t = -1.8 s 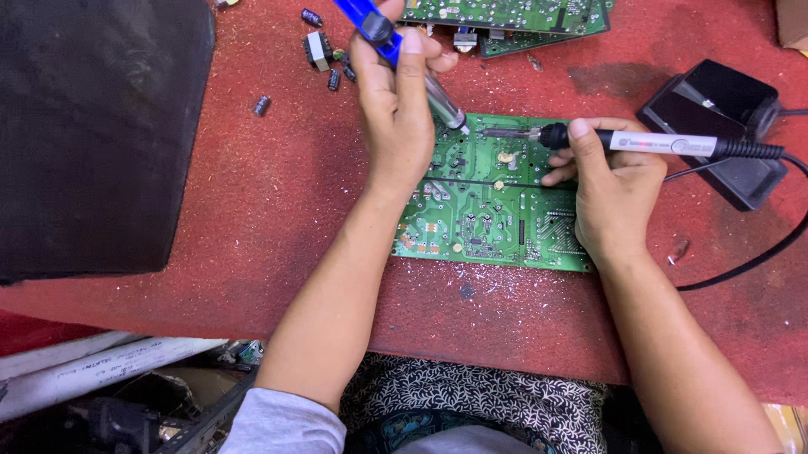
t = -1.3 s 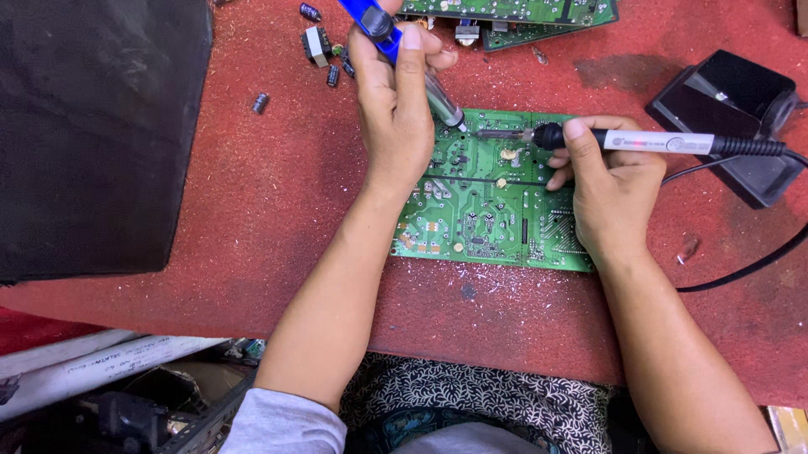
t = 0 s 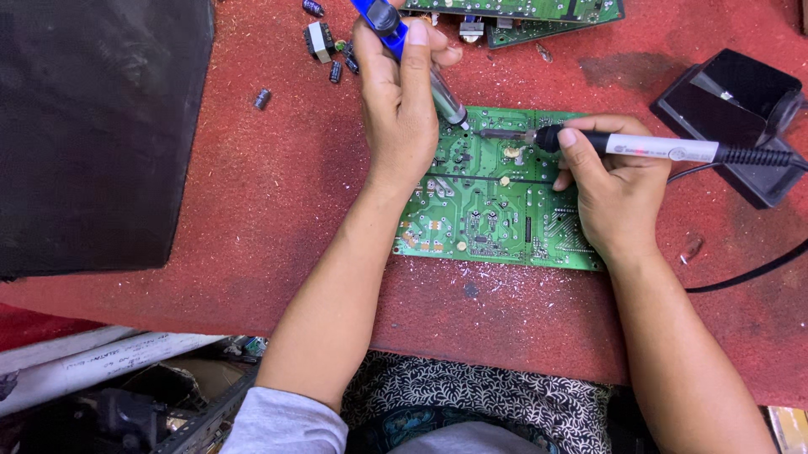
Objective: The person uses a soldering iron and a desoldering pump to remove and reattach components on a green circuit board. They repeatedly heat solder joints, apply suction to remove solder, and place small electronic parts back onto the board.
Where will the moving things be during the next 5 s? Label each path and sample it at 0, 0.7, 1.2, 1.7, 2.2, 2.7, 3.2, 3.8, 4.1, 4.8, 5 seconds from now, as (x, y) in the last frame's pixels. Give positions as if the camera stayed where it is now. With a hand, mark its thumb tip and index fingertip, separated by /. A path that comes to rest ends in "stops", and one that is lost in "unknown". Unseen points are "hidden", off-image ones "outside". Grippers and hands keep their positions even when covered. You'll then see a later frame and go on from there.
soldering iron: (631, 145) (632, 141) (625, 156) (624, 156) (634, 159) (624, 160) (624, 155) (626, 149) (628, 148) stops
left hand: (411, 34)/(404, 6) (413, 31)/(416, 26) (419, 33)/(416, 28) (417, 33)/(412, 9) (410, 32)/(402, 12) (409, 31)/(410, 26) (413, 32)/(414, 27) (415, 31)/(415, 28) (412, 32)/(410, 21) (417, 33)/(410, 11) (419, 35)/(411, 7)

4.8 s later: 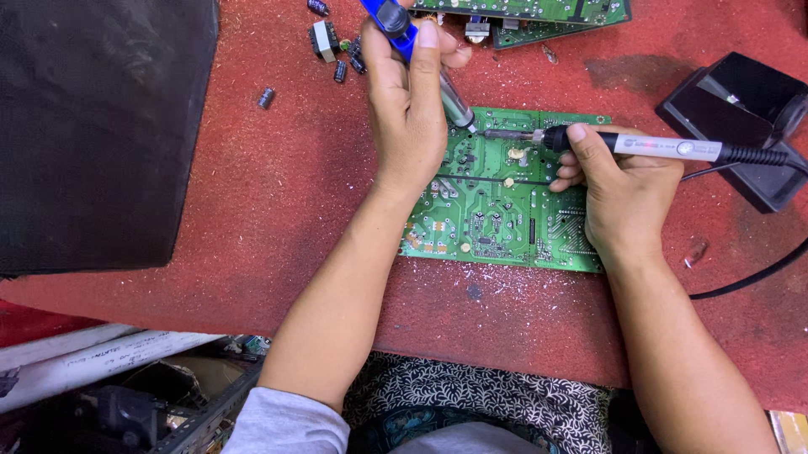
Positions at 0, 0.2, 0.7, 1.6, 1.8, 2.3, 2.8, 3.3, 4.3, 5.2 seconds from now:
blue and silver desoldering pump: (417, 58) (420, 61) (482, 54) (305, 17) (305, 22) (373, 30) (381, 60) (398, 63) (408, 64) (411, 64)
soldering iron: (635, 145) (635, 145) (671, 143) (641, 151) (639, 151) (643, 152) (639, 152) stops
left hand: (424, 34)/(417, 12) (425, 36)/(418, 7) (503, 60)/outside (309, 9)/outside (309, 21)/outside (367, 24)/(391, 23) (340, 30)/(374, 22) (355, 34)/(394, 18) (371, 36)/(406, 23) (374, 37)/(408, 24)
right hand: (574, 123)/(575, 134) (576, 125)/(576, 134) (621, 114)/(618, 127) (583, 129)/(584, 134) (581, 130)/(580, 134) (586, 129)/(586, 132) (581, 128)/(581, 132) (581, 129)/(583, 132) (569, 137)/(576, 131) (567, 140)/(576, 134)

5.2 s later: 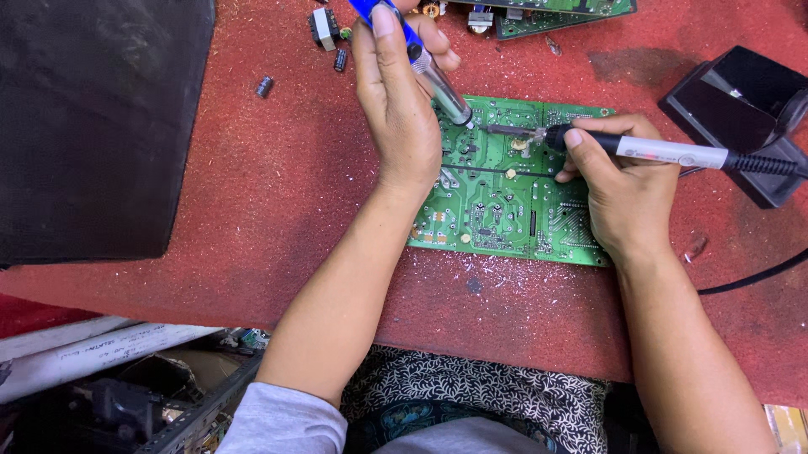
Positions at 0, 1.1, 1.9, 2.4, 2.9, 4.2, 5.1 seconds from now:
soldering iron: (638, 149) (621, 154) (641, 149) (640, 151) (639, 150) (632, 156) (625, 166)
right hand: (570, 132)/(579, 127) (555, 137)/(575, 137) (581, 126)/(596, 134) (582, 126)/(597, 134) (580, 127)/(592, 136) (571, 125)/(590, 148) (566, 135)/(583, 149)

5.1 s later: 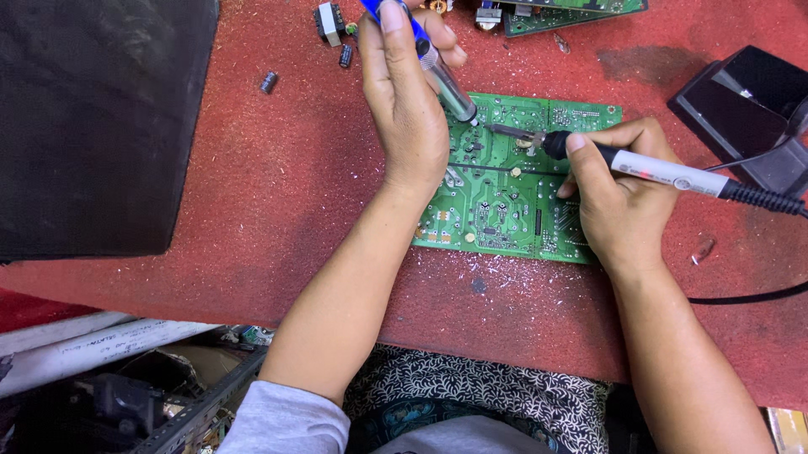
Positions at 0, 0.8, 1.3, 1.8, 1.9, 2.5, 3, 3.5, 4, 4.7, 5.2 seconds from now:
blue and silver desoldering pump: (423, 49) (424, 49) (425, 51) (425, 51) (424, 51) (428, 52) (429, 53) (428, 53) (422, 52) (429, 54) (441, 44)
soldering iron: (634, 165) (640, 156) (646, 151) (643, 154) (642, 156) (641, 163) (639, 164) (637, 168) (636, 168) (631, 175) (664, 165)
left hand: (384, 17)/(421, 19) (393, 23)/(420, 23) (395, 22)/(421, 27) (395, 20)/(421, 27) (396, 23)/(421, 27) (398, 20)/(423, 28) (401, 20)/(424, 24) (403, 22)/(425, 24) (392, 23)/(418, 25) (400, 30)/(425, 13) (464, 34)/(462, 23)
right hand: (574, 133)/(591, 148) (581, 126)/(601, 144) (592, 121)/(608, 138) (592, 122)/(605, 140) (591, 124)/(602, 142) (586, 131)/(598, 148) (583, 134)/(595, 151) (581, 136)/(590, 150) (580, 134)/(591, 154) (576, 140)/(586, 153) (616, 124)/(627, 143)

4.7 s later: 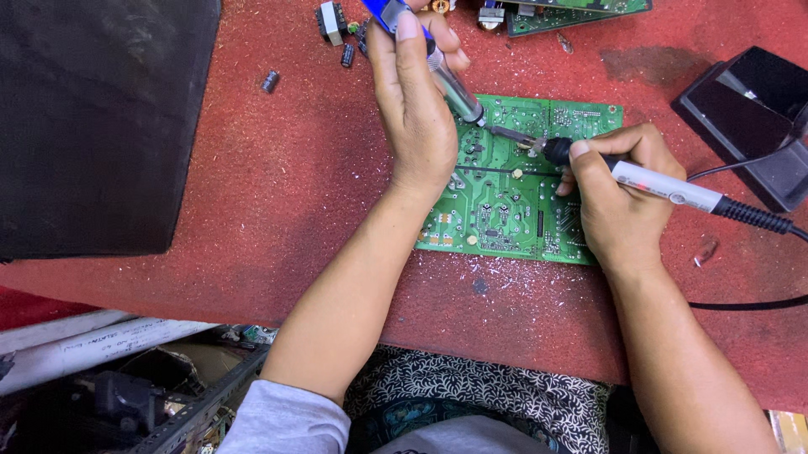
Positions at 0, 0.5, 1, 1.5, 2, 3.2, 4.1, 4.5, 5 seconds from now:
blue and silver desoldering pump: (432, 54) (444, 44) (433, 17) (374, 15) (365, 24) (414, 19) (414, 24) (419, 27) (421, 27)
soldering iron: (634, 177) (668, 166) (676, 163) (653, 166) (642, 166) (644, 168) (633, 173) (627, 180) (620, 187)
left hand: (402, 30)/(428, 13) (467, 35)/(465, 23) (460, 21)/outside outside/(411, 17) (379, 10)/outside (430, 11)/(444, 8) (430, 13)/(444, 13) (436, 19)/(447, 15) (438, 19)/(448, 13)
right hand: (579, 141)/(589, 154) (619, 125)/(631, 144) (627, 123)/(643, 142) (598, 130)/(612, 146) (586, 135)/(602, 146) (589, 135)/(604, 150) (575, 140)/(589, 153) (570, 143)/(583, 153) (566, 150)/(576, 161)

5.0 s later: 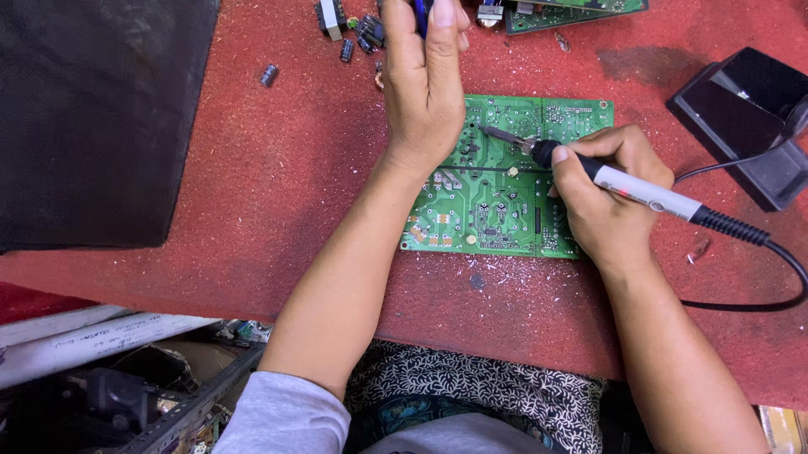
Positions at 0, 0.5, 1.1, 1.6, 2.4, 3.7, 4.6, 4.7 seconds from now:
blue and silver desoldering pump: (422, 20) (403, 25) (420, 40) (471, 31) (339, 28) (410, 32) (415, 36) (416, 36)
soldering iron: (616, 183) (627, 171) (630, 163) (657, 155) (646, 158) (636, 160) (616, 188) (614, 191)
left hand: (439, 12)/(449, 7) (392, 6)/outside (384, 1)/(410, 7) (499, 42)/(495, 10) outside/(372, 38) (377, 10)/(391, 0) (384, 8)/(407, 9) (385, 7)/(409, 10)
right hand: (563, 146)/(573, 158) (569, 135)/(582, 153) (574, 131)/(585, 149) (608, 119)/(623, 133) (591, 126)/(607, 137) (581, 129)/(594, 141) (563, 147)/(579, 162) (562, 148)/(578, 163)

